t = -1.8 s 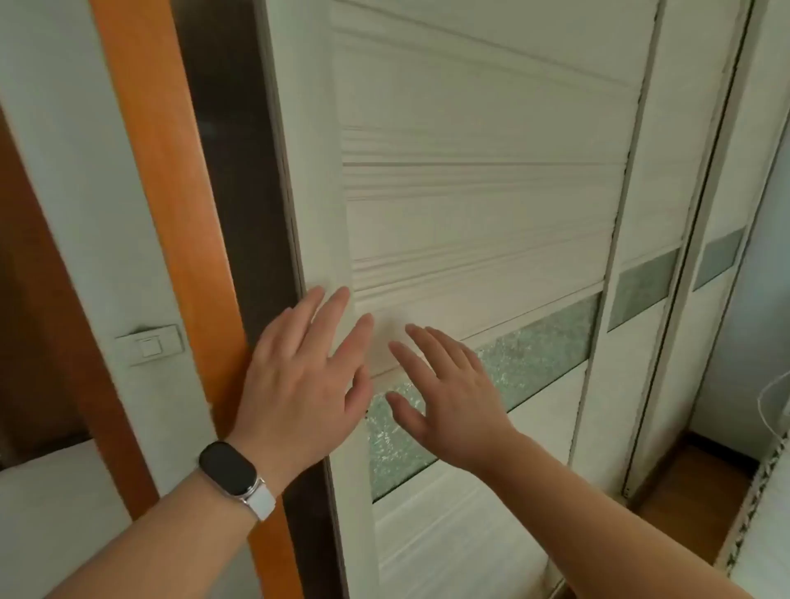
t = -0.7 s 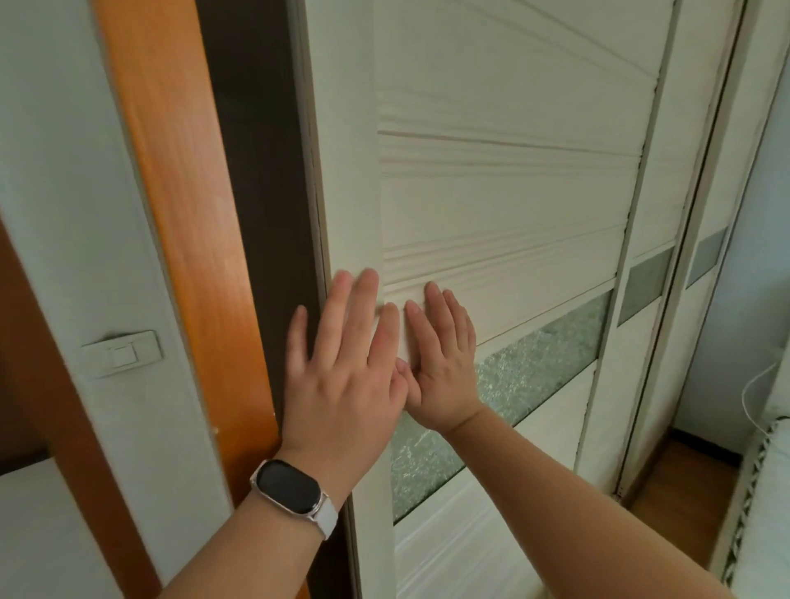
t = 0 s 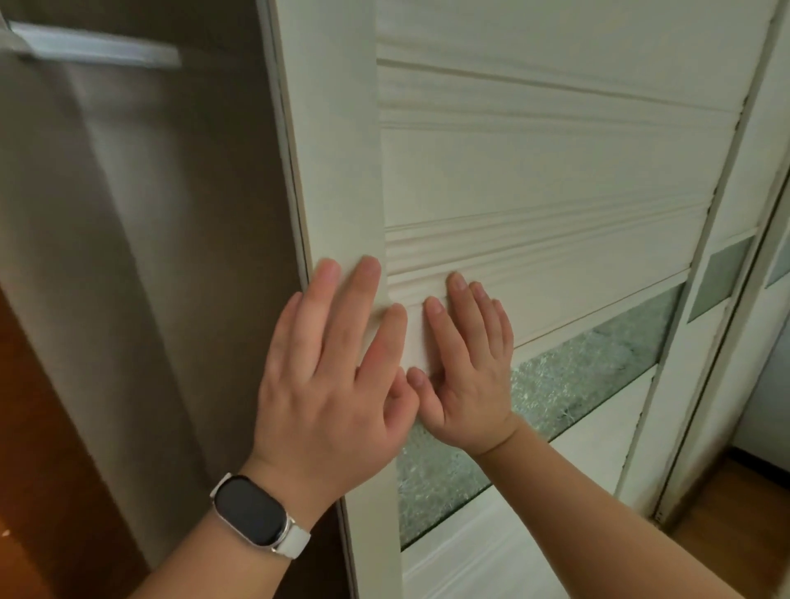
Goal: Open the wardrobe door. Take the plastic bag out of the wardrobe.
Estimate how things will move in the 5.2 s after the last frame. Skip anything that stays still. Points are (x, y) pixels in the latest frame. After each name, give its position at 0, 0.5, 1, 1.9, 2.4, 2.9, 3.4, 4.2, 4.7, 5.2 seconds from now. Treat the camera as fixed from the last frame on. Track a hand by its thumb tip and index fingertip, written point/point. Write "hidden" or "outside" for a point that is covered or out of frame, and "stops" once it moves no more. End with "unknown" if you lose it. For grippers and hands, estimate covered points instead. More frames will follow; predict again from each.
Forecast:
white sliding wardrobe door: (537, 247) (599, 227) (645, 221) (656, 220) (682, 209) (704, 203) (710, 203) (691, 261) stops
left hand: (394, 356)/(387, 302) (501, 315)/(498, 276) (561, 298)/(564, 253) (592, 288)/(594, 261) (626, 275)/(629, 243) (658, 263)/(662, 233) (673, 259)/(671, 231) (567, 364)/(573, 338) (450, 432)/(450, 410) (374, 489)/(364, 476)
right hand: (416, 355)/(434, 286) (511, 314)/(525, 261) (569, 290)/(581, 247) (589, 281)/(599, 244) (624, 270)/(634, 235) (653, 259)/(662, 227) (667, 254)/(674, 226) (638, 350)/(638, 328) (512, 419)/(510, 397) (436, 457)/(431, 444)

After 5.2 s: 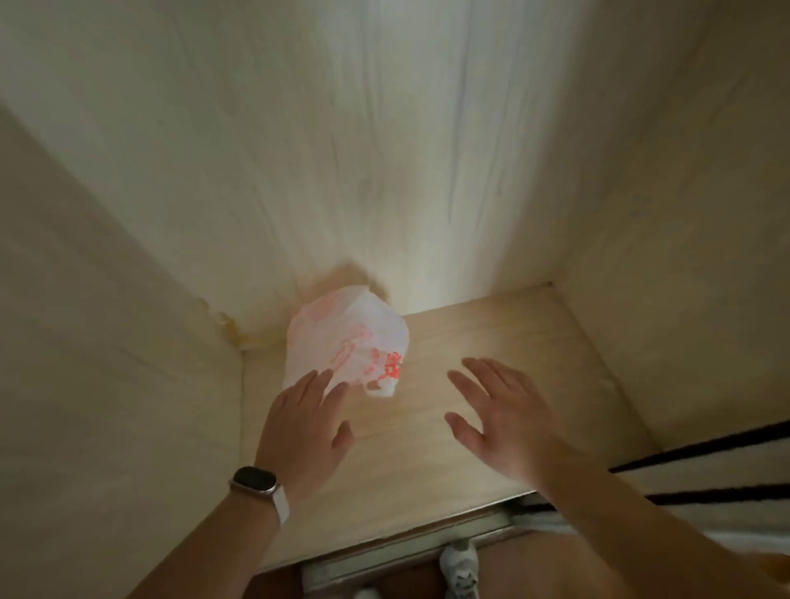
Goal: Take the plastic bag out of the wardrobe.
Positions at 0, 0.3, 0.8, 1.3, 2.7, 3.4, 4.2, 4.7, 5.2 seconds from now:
white plastic bag with red print: (346, 340) (346, 340) (346, 340) (334, 330) (432, 382) (426, 388) (430, 393) (417, 364) (373, 308)
left hand: (345, 425)/(343, 393) (330, 402)/(317, 378) (360, 365)/(327, 328) (357, 352)/(359, 356) (429, 409)/(418, 382) (409, 446)/(387, 409) (403, 430)/(403, 420) (397, 399)/(399, 393) (357, 358)/(337, 364)
right hand: (451, 415)/(455, 380) (401, 398)/(403, 366) (380, 367)/(390, 326) (359, 374)/(362, 351) (440, 423)/(438, 387) (428, 426)/(438, 409) (434, 429)/(443, 421) (427, 399)/(433, 391) (373, 344)/(371, 304)

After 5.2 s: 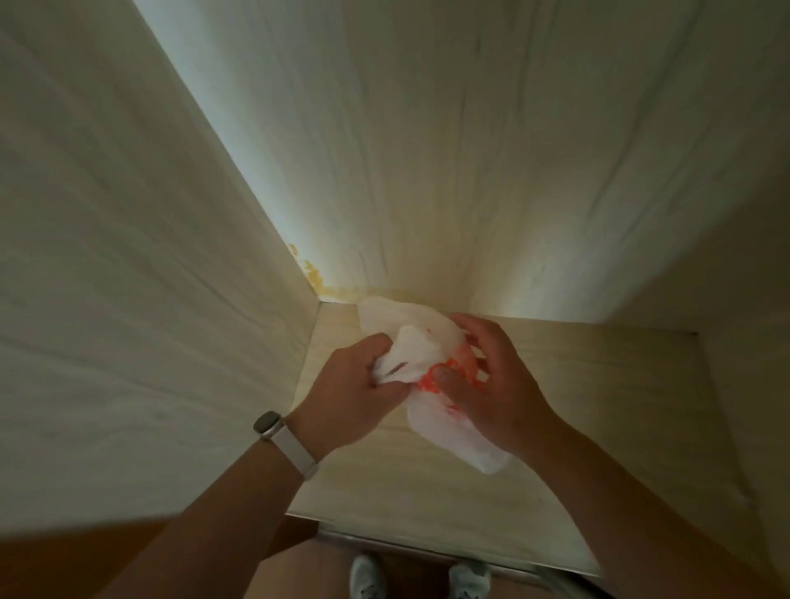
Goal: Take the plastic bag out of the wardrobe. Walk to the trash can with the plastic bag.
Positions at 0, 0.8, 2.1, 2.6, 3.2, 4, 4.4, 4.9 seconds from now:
white plastic bag with red print: (430, 377) (230, 495) hidden hidden hidden hidden hidden hidden
left hand: (411, 381)/(387, 378) (226, 444)/(206, 455) unknown
right hand: (433, 372)/(447, 318) (237, 478)/(249, 423) unknown

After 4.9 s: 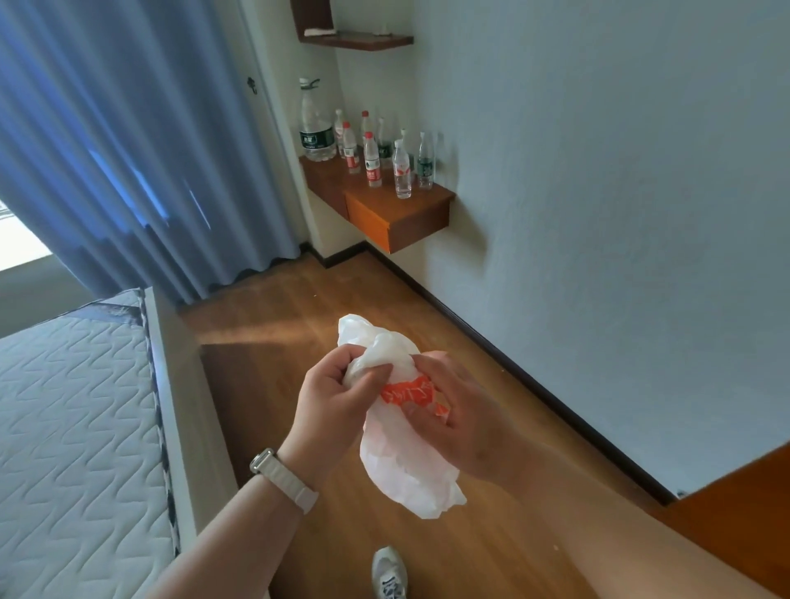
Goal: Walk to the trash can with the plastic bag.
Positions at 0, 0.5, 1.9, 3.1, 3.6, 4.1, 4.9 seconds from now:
white plastic bag with red print: (395, 414) (333, 278) (273, 174) (174, 142) (170, 136) (113, 143) (37, 153)
left hand: (388, 366)/(384, 370) (329, 246)/(329, 250) (259, 162)/(261, 164) (161, 129)/(163, 133) (158, 123)/(158, 131) (96, 132)/(98, 136) (16, 142)/(18, 145)
right hand: (397, 401)/(398, 359) (329, 264)/(335, 242) (266, 161)/(262, 154) (170, 137)/(164, 134) (168, 133)/(162, 130) (106, 138)/(100, 137) (32, 150)/(21, 149)

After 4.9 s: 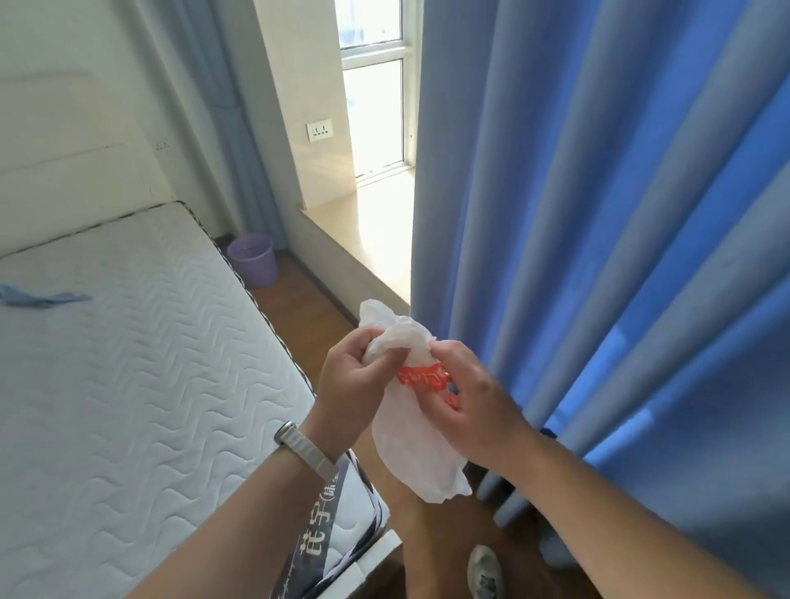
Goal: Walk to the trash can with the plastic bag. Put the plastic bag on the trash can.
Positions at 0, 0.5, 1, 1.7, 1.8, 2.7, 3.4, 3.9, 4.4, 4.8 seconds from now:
white plastic bag with red print: (410, 399) (431, 273) (349, 232) (262, 170) (256, 170) (231, 121) (208, 132) (216, 167) (237, 214) (247, 229)
left hand: (405, 346)/(404, 350) (419, 234)/(418, 236) (334, 208)/(336, 206) (252, 147)/(252, 150) (250, 148)/(247, 150) (221, 105)/(224, 113) (202, 124)/(203, 128) (211, 163)/(211, 165) (235, 213)/(235, 213) (248, 228)/(248, 230)
right hand: (414, 380)/(413, 348) (430, 260)/(425, 241) (348, 225)/(339, 214) (264, 166)/(259, 160) (259, 166)/(254, 161) (232, 116)/(229, 118) (207, 129)/(209, 133) (215, 166)/(217, 169) (236, 218)/(239, 216) (248, 233)/(248, 232)

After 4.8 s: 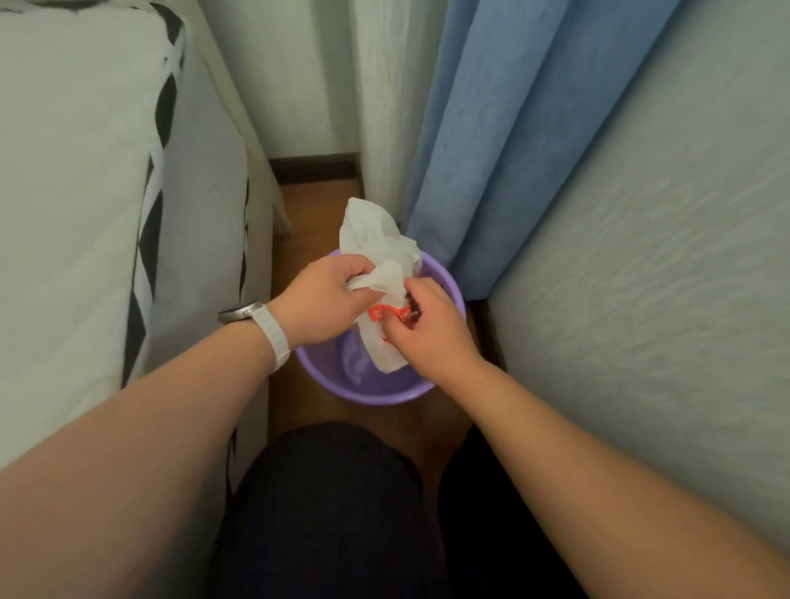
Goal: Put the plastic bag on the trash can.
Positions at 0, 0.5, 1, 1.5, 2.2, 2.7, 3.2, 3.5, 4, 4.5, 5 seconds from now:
white plastic bag with red print: (383, 284) (389, 320) (391, 323) (406, 334) (407, 327) (411, 338) (405, 337) (409, 343) (401, 338) (406, 344) (397, 340)
left hand: (386, 287)/(386, 290) (389, 324)/(385, 325) (411, 339)/(415, 327) (409, 336)/(406, 343) (388, 281)/(390, 301) (407, 307)/(410, 330) (338, 335)/(344, 336) (383, 351)/(375, 365) (392, 363)/(378, 359) (371, 330)/(368, 341) (337, 251)/(343, 248)
right hand: (378, 305)/(382, 290) (397, 337)/(399, 321) (411, 339)/(413, 307) (443, 328)/(436, 318) (452, 318)/(458, 279) (466, 296)/(465, 311) (532, 291)/(528, 310) (505, 292)/(521, 276) (423, 366)/(420, 356) (430, 376)/(426, 372) (450, 404)/(437, 395)

